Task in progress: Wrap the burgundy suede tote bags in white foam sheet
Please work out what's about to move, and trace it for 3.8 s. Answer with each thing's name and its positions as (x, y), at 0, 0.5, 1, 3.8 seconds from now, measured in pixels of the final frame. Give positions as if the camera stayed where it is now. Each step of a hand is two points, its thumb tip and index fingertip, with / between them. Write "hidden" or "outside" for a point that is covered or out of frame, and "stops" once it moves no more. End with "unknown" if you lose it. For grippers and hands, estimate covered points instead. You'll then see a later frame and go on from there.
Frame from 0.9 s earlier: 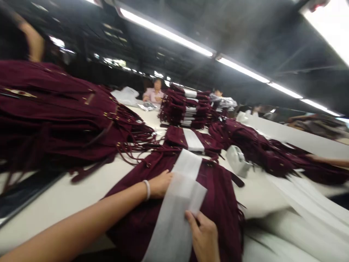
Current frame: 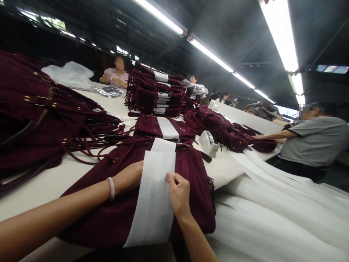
burgundy suede tote bag: (150, 191) (153, 191) (151, 193) (123, 174)
white foam strip: (154, 191) (160, 195) (161, 192) (124, 180)
left hand: (153, 176)/(161, 178) (168, 193)/(179, 191) (123, 163)/(119, 150) (78, 155)/(70, 165)
right hand: (169, 172)/(168, 185) (177, 180)/(173, 178) (175, 180)/(182, 170) (138, 163)/(137, 163)

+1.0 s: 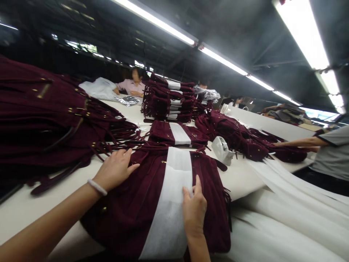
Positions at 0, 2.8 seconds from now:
burgundy suede tote bag: (164, 198) (139, 177)
white foam strip: (173, 198) (139, 183)
left hand: (139, 166)/(136, 155) (103, 158)/(96, 166)
right hand: (188, 187)/(194, 177) (152, 167)/(151, 167)

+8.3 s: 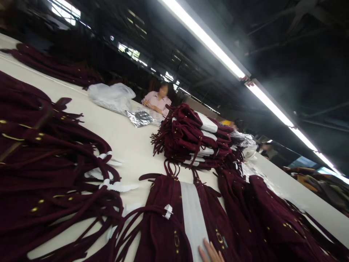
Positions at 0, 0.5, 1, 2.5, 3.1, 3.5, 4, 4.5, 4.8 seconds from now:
burgundy tote bag with foam band: hidden (190, 197) (196, 205) (199, 213) stops

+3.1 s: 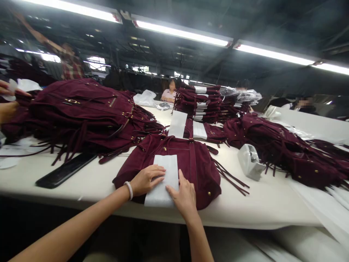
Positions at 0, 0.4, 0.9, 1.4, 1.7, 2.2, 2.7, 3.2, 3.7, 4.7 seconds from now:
burgundy suede tote bag: (169, 169) (172, 166) (172, 167) (172, 167) (170, 161) (170, 159) (171, 159) (170, 157) (169, 158) (165, 158)
white foam strip: (165, 179) (180, 173) (156, 243) (157, 224) stops
left hand: (164, 178)/(167, 174) (140, 177)/(142, 169) (138, 183)/(138, 177) (136, 187)/(145, 176) (138, 160)/(136, 160) (137, 155)/(136, 153) (145, 159)/(145, 157) (135, 165)/(150, 168) (136, 169)/(145, 156) (157, 174)/(167, 167)
right hand: (169, 185)/(181, 169) (183, 184)/(184, 178) (172, 244)/(155, 243) (199, 198)/(199, 183) (205, 188)/(208, 178) (186, 179)/(197, 172) (190, 171)/(192, 166) (206, 178)/(192, 167) (192, 175)/(187, 168) (199, 164)/(197, 158)

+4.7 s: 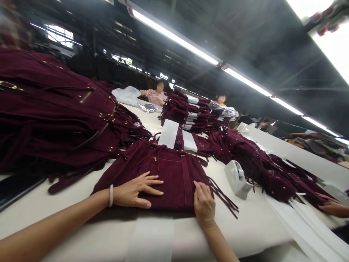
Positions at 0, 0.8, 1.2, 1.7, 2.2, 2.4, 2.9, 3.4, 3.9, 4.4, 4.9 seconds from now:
white foam strip: (152, 237) (165, 133) (172, 132) (156, 157) (161, 163) (162, 162) (166, 159) (165, 162) (164, 164) (161, 175) (161, 180)
left hand: (150, 210)/(163, 196) (152, 204)/(161, 190) (151, 203)/(161, 189) (147, 202)/(158, 189) unknown
right hand: (199, 189)/(195, 181) (170, 140)/(176, 136) (172, 140)/(173, 142) (165, 163)/(160, 156) (170, 172)/(164, 165) (164, 174)/(161, 167) (168, 170)/(165, 169) (169, 175)/(163, 171) outside (165, 167)/(168, 174) (165, 166)/(168, 171)

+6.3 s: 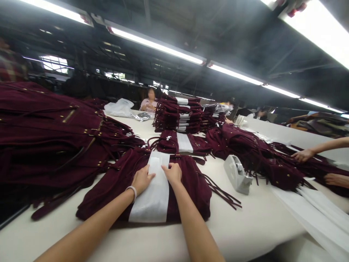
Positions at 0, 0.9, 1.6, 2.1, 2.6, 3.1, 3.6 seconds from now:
left hand: (153, 174)/(152, 169) (156, 176)/(148, 180) (156, 172)/(152, 176) unknown
right hand: (164, 166)/(169, 165) (178, 147)/(178, 150) (164, 178)/(165, 181) (166, 183)/(167, 179) (166, 187)/(164, 176) (165, 189)/(162, 179) (162, 186)/(163, 177)

